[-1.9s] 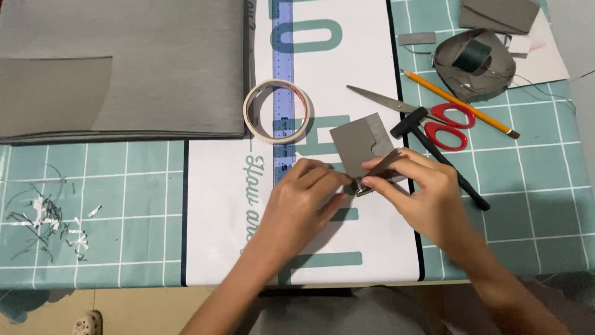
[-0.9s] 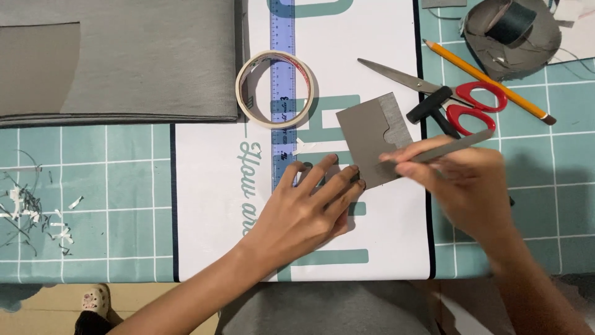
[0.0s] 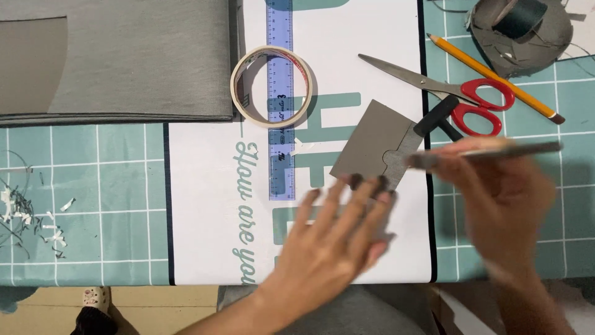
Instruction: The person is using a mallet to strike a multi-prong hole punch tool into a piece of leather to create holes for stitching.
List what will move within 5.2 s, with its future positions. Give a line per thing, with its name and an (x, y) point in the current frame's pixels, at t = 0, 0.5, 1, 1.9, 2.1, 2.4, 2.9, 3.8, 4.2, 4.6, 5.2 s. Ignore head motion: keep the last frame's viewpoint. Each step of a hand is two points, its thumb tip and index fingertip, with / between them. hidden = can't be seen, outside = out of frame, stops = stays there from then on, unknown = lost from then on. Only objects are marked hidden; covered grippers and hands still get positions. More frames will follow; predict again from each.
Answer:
small gray leather card holder piece: (377, 151) (362, 160) (375, 170) stops
metal multi-prong hole punch: (483, 154) (478, 120) (505, 156) (370, 141) (371, 142) (373, 142) (373, 144) (373, 145) (371, 153) (372, 154) (364, 160)
left hand: (393, 240)/(388, 195) (349, 213)/(339, 195) (349, 217)/(339, 197) (347, 221)/(347, 199) (344, 219)/(346, 200) stops
right hand: (441, 157)/(442, 153) (447, 124)/(450, 137) (475, 152)/(480, 144) (343, 150)/(352, 146) (344, 151)/(352, 147) (345, 150)/(353, 150) (343, 150)/(354, 147) (346, 151)/(353, 154) (344, 156)/(347, 169) (347, 157)/(351, 174) (341, 160)/(344, 164)

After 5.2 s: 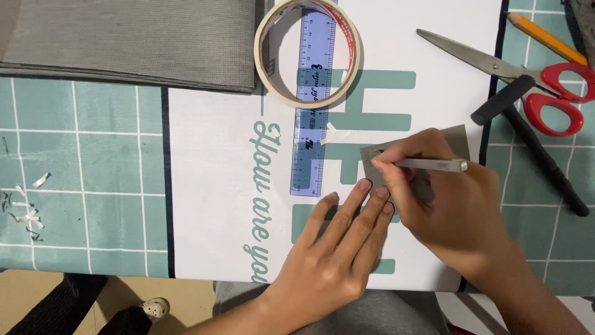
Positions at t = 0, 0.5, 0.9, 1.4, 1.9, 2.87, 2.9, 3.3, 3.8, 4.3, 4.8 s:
metal multi-prong hole punch: (416, 163) (405, 165) (397, 165) (405, 171) (402, 173) (397, 173) (398, 170) (398, 168) (393, 167) stops
black mallet: (536, 148) (536, 148) (536, 148) (532, 147) outside outside outside (478, 223) (522, 208) (481, 189) (484, 174)
left hand: (382, 227)/(389, 209) (360, 216)/(360, 191) (421, 180)/(421, 158) (419, 173)/(420, 166) (406, 179)/(406, 171) (397, 182)/(393, 169) (396, 182)/(393, 169) (398, 183)/(390, 173) (395, 182)/(387, 171) (391, 181)/(387, 169) (391, 181)/(383, 174)
right hand: (387, 159)/(388, 163) (376, 164)/(376, 160) (422, 165)/(409, 111) (534, 176)/(551, 155) (575, 196)/outside (582, 250)/(578, 223) outside (543, 237)/(506, 233) (562, 244)/(537, 221) (512, 237)/(514, 230) (507, 219)/(490, 220)

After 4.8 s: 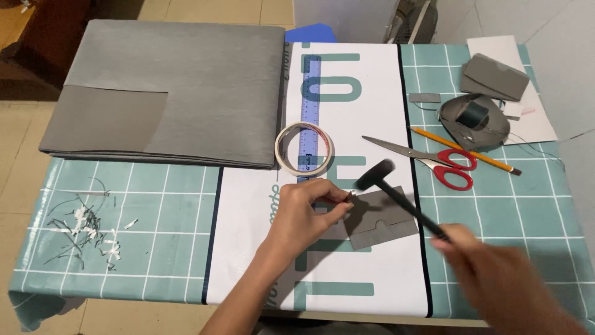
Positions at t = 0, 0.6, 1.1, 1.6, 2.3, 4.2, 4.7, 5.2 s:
metal multi-prong hole punch: (349, 197) (348, 199) (350, 196) (347, 195) (347, 197) (351, 196) (345, 201) (363, 197)
black mallet: (418, 214) (520, 242) (532, 246) (436, 221) (413, 227) (401, 138) (380, 186) (371, 196)
left hand: (349, 205)/(344, 200) (351, 206)/(346, 199) (350, 205)/(345, 199) (347, 203)/(343, 197) (346, 205)/(343, 200) (349, 200)/(348, 194) (336, 212)/(336, 202) (328, 215)/(334, 207)
right hand: (439, 243)/(436, 250) (528, 267)/(504, 248) (527, 267)/(504, 251) (475, 251)/(459, 226) (451, 253)/(439, 234) (367, 141)/(374, 161) (347, 198)/(345, 188) (360, 212)/(347, 202)

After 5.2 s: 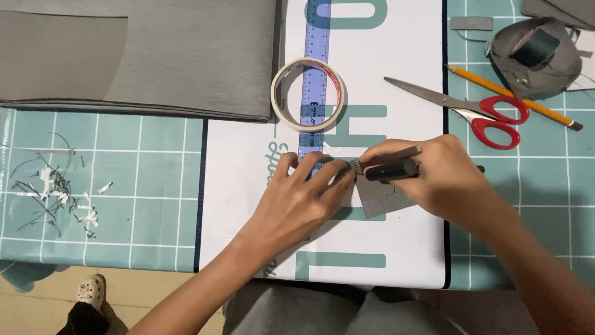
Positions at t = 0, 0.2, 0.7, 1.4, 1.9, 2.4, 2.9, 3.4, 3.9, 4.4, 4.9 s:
metal multi-prong hole punch: (386, 158) (389, 160) (398, 164) (399, 168) (399, 169) (395, 169) (393, 168) (392, 171) (378, 176) (369, 177) (368, 175)
black mallet: (414, 169) (414, 170) (422, 169) (423, 174) (423, 177) (417, 180) (414, 181) (414, 185) (424, 180) (435, 184) (438, 176)
left hand: (341, 180)/(349, 172) (343, 178)/(345, 170) (332, 185)/(349, 168) (355, 224)/(354, 188) (354, 224)/(354, 188) (352, 224)/(354, 189) (356, 232)/(359, 203) (355, 233)/(357, 203) (366, 178)/(374, 156) (375, 186)/(376, 175) (373, 181)/(369, 172)
right hand: (381, 177)/(364, 164) (384, 173)/(367, 168) (395, 170)/(376, 169) (389, 174)/(376, 172) (395, 174)/(376, 174) (404, 173)/(376, 172) (395, 170)/(377, 175) (395, 176)/(373, 174) (391, 168)/(383, 177) (400, 199)/(394, 189) (477, 183)/(482, 172)

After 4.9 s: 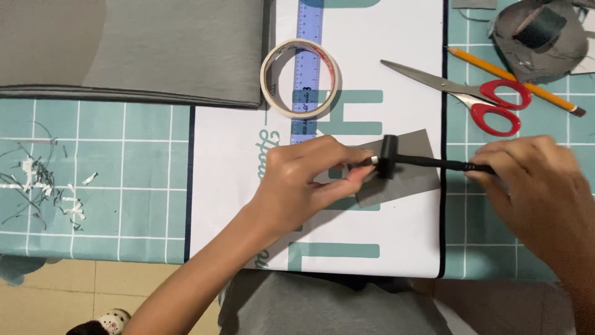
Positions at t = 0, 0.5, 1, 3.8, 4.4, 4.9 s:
black mallet: (437, 164) (440, 175) (559, 172) hidden (432, 191) (450, 173)
right hand: (477, 171)/(482, 159) (502, 199)/(485, 183) (553, 223)/(536, 205) (512, 224)/(510, 218) (496, 233)/(492, 218) (481, 219)/(472, 196)

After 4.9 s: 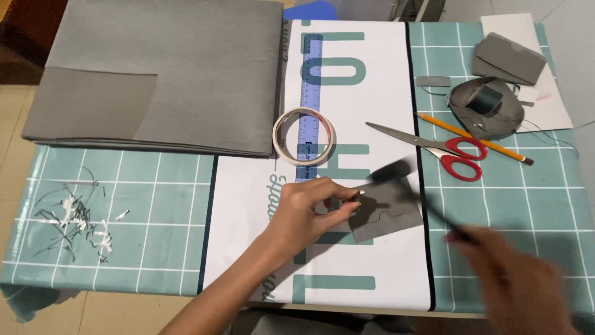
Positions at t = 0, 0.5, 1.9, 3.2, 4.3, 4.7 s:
metal multi-prong hole punch: (356, 196) (363, 193) (388, 195) (383, 199) (380, 201) (377, 204)
black mallet: (430, 209) (432, 159) stops
left hand: (358, 206)/(355, 195) (355, 207)/(357, 188) (333, 233)/(345, 216) (335, 239)/(351, 219) stops
right hand: (460, 249)/(451, 229) (371, 216)/(377, 176) (363, 211)/(369, 199) (363, 208)/(364, 202) (362, 206)/(360, 205) (362, 211)/(360, 206)

